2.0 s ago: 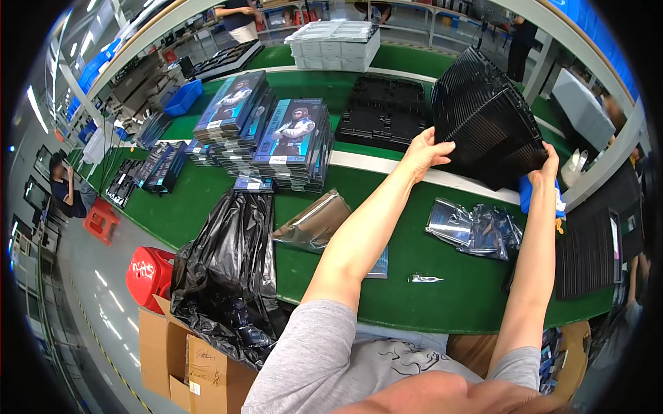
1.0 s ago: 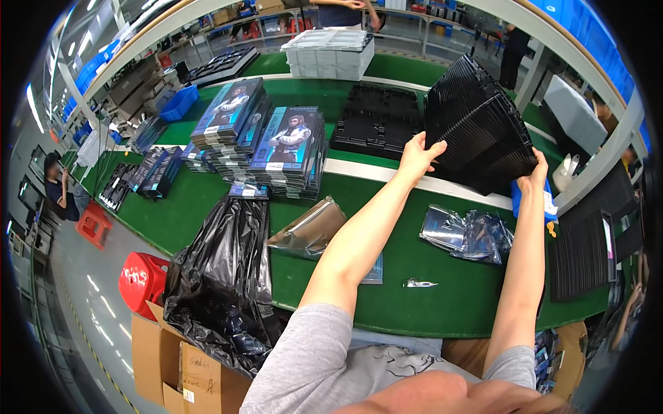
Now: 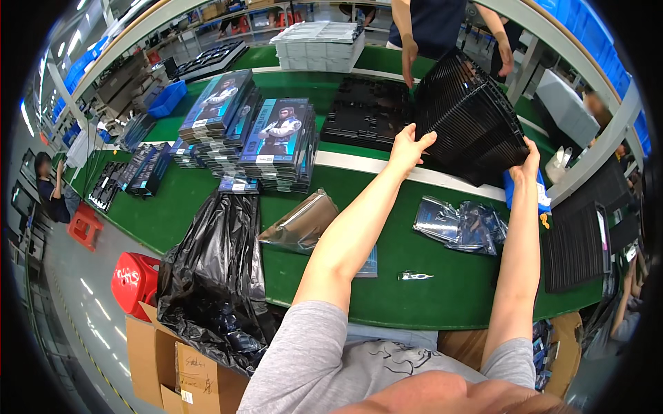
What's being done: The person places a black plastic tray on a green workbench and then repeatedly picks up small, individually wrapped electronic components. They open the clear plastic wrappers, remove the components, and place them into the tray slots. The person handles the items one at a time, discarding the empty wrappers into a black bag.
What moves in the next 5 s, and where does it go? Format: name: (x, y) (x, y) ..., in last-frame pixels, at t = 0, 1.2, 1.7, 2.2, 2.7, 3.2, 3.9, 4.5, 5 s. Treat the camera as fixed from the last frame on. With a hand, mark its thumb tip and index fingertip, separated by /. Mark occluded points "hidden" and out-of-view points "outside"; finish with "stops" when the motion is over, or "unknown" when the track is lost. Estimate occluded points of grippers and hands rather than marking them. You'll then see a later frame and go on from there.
tall stack of black plastic trays: (468, 119) (532, 128) (493, 96) (451, 32) stops
left hand: (435, 135)/(409, 125) (425, 131)/(408, 121) (399, 113)/(405, 109) (425, 132)/(422, 124) (402, 156)/(396, 128) (402, 152)/(396, 131) stops
right hand: (524, 136)/(519, 135) (522, 126)/(516, 130) (491, 93)/(483, 94) (469, 84)/(470, 84) (409, 127)/(414, 123) (398, 127)/(403, 133) stops

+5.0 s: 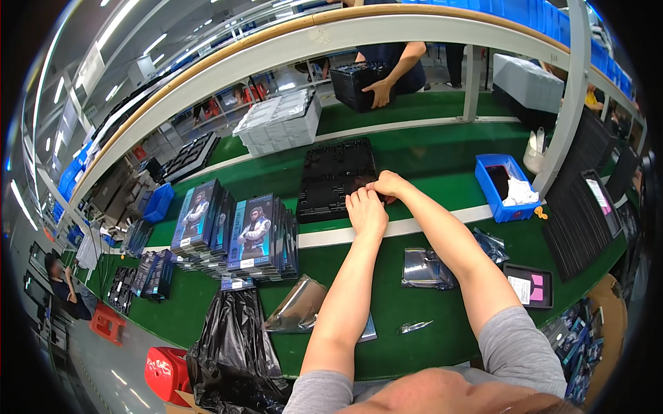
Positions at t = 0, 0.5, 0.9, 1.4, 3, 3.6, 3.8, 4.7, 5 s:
black plastic slotted tray: (338, 179) (339, 177) (338, 177) (337, 173) (427, 184) stops
blue-labelled SSD: (369, 329) (369, 329) (369, 329) (369, 329) (369, 329) (369, 329) (369, 329) (369, 329) (341, 326)
empty anti-static wrapper: (296, 306) (296, 306) (296, 306) (296, 306) (296, 306) (296, 306) (296, 306) (296, 306) (310, 304)
left hand: (380, 204)/(369, 191) (380, 206)/(368, 192) (378, 204)/(367, 190) (379, 198)/(369, 184) (380, 206)/(370, 192) (382, 206)/(373, 191) (383, 205)/(372, 187) (350, 236)/(348, 219) (305, 311)/(291, 288)
right hand: (366, 187)/(380, 191) (363, 187)/(379, 193) (366, 187)/(376, 186) (365, 183)/(377, 172) (465, 186)/(464, 172) (440, 327)/(433, 317) (548, 394)/(499, 389) (400, 342)/(397, 328) (359, 346)/(345, 317)

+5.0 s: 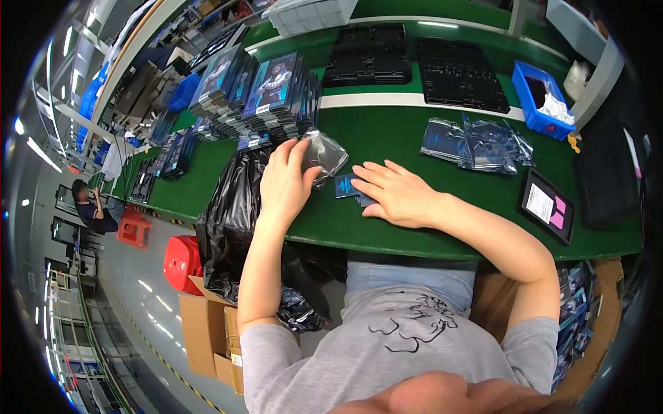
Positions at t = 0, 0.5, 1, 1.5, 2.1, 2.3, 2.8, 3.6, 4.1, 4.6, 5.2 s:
blue-labelled SSD: (352, 187) (369, 183) (443, 84) (486, 86) stops
empty anti-static wrapper: (322, 156) (329, 172) (329, 178) (329, 180) (326, 180) (307, 175) (220, 256) hidden hidden hidden hidden
torn wrapper strip: (429, 199) (429, 199) (429, 199) (429, 199) (429, 199) (429, 199) (429, 199) (429, 199) (437, 197) (391, 177) hidden
left hand: (317, 167)/(305, 140) (325, 174)/(315, 154) (321, 176)/(313, 163) (322, 178)/(314, 164) (313, 171)/(306, 169) (290, 166)/(285, 166) (219, 270)/(206, 269) (408, 208)/(398, 173) (427, 206)/(422, 182) (374, 182)/(366, 180) (262, 269)/(261, 269)
right hand: (368, 215)/(358, 181) (365, 194)/(369, 165) (446, 79)/(449, 67) (484, 83)/(492, 84) (452, 136)/(464, 108) (463, 138)/(460, 116) (451, 148)/(447, 131) (418, 184)/(420, 178) (433, 184)/(432, 180) (445, 149)/(451, 136) (430, 173)/(432, 150)

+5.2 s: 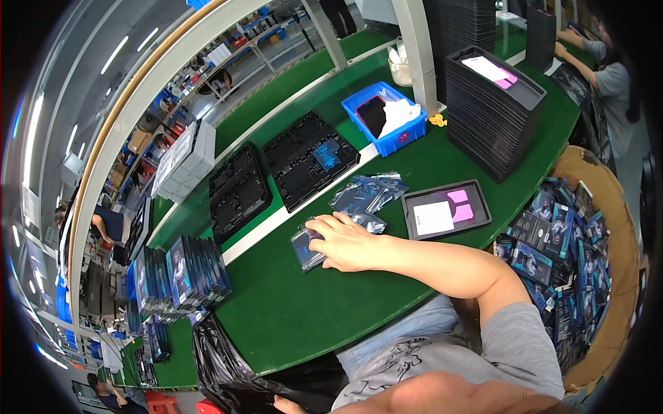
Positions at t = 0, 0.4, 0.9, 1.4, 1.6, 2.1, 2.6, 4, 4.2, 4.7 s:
small blue bin with phone and white cloth: (384, 118) (384, 118) (384, 118) (386, 116) (386, 114) (380, 111) (374, 105) stops
silvery anti-static wrapper: (310, 248) (310, 248) (310, 248) (310, 248) (310, 248) (310, 248) (310, 248) (305, 236) (304, 240) (313, 263)
blue-labelled SSD: hidden hidden hidden hidden hidden hidden hidden (306, 233) (308, 235) (320, 256)
left hand: (279, 392)/(279, 392) (277, 388)/(279, 392) (215, 388)/(217, 388) (264, 277)/(257, 275) (302, 260)/(301, 254) (305, 262)/(300, 257) (306, 261)/(302, 255) (306, 249)/(301, 236) (294, 254)/(296, 235) (314, 269)/(301, 261)
right hand: (328, 266)/(317, 247) (331, 266)/(318, 246) (368, 185)/(365, 165) (397, 141)/(406, 130) (397, 139)/(407, 129) (389, 133)/(398, 123) (382, 126)/(390, 114) (313, 193)/(308, 192) (315, 193)/(311, 194) (304, 236)/(300, 232)

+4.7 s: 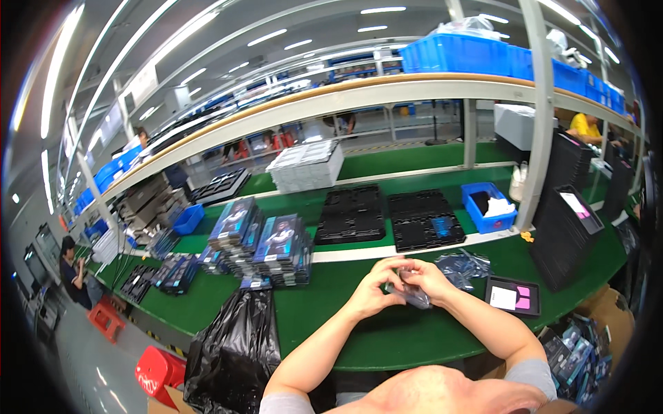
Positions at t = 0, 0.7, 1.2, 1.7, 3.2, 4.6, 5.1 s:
silvery anti-static wrapper: (410, 291) (384, 308) (383, 304) (383, 307) (359, 283) (387, 303) (374, 316)
blue-labelled SSD: (410, 292) (386, 309) (385, 306) (384, 311) (359, 284) (387, 306) (379, 319)
left hand: (405, 297)/(401, 285) (393, 311)/(388, 299) (393, 289)/(393, 286) (393, 292)/(392, 291) (354, 256)/(358, 264) (371, 264)/(374, 264) (383, 295)/(381, 292)
right hand: (403, 273)/(399, 269) (402, 295)/(405, 297) (402, 298)/(404, 288) (397, 301)/(401, 294) (395, 302)/(406, 300) (399, 283)/(402, 282) (390, 304)/(394, 297)

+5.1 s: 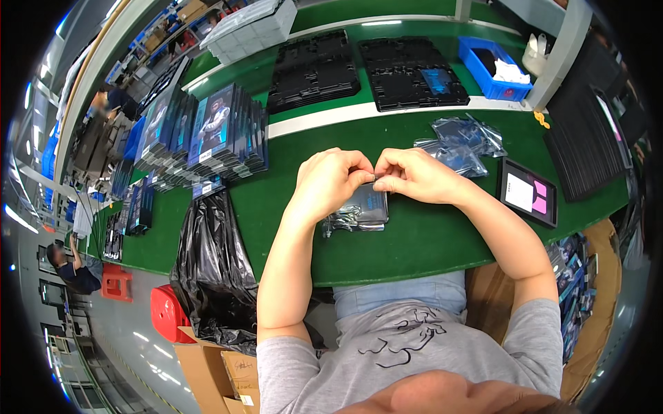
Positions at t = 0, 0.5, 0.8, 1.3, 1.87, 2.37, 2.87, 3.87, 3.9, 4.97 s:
silvery anti-static wrapper: (359, 207) (370, 200) (374, 204) (334, 160) (352, 175) (365, 176) (373, 172) (368, 189) (368, 189) hidden
blue-labelled SSD: (366, 207) (379, 198) (380, 202) (335, 152) (358, 170) (372, 168) (382, 151) (396, 85) stops
torn wrapper strip: hidden hidden hidden (370, 158) (402, 197) (413, 193) (413, 193) (413, 193) (413, 193) (362, 148)
SSD in anti-static wrapper: (456, 158) (456, 158) (456, 158) (456, 158) (456, 158) (456, 158) (456, 158) (456, 158) (456, 158) (416, 133)
left hand: (368, 176)/(365, 171) (375, 173)/(372, 174) (380, 165)/(378, 170) (306, 125)/(307, 131) (349, 146)/(346, 145) (363, 157)/(358, 148) (361, 150)/(354, 138) (360, 157)/(351, 129) (361, 158)/(353, 129) (350, 149)/(343, 137)
right hand: (378, 189)/(383, 178) (384, 176)/(395, 172) (387, 179)/(398, 178) (381, 186)/(387, 175) (385, 162)/(389, 164) (381, 166)/(382, 166) (393, 138)/(392, 144) (397, 64)/(397, 65) (398, 63)/(398, 63) (422, 98)/(426, 102)

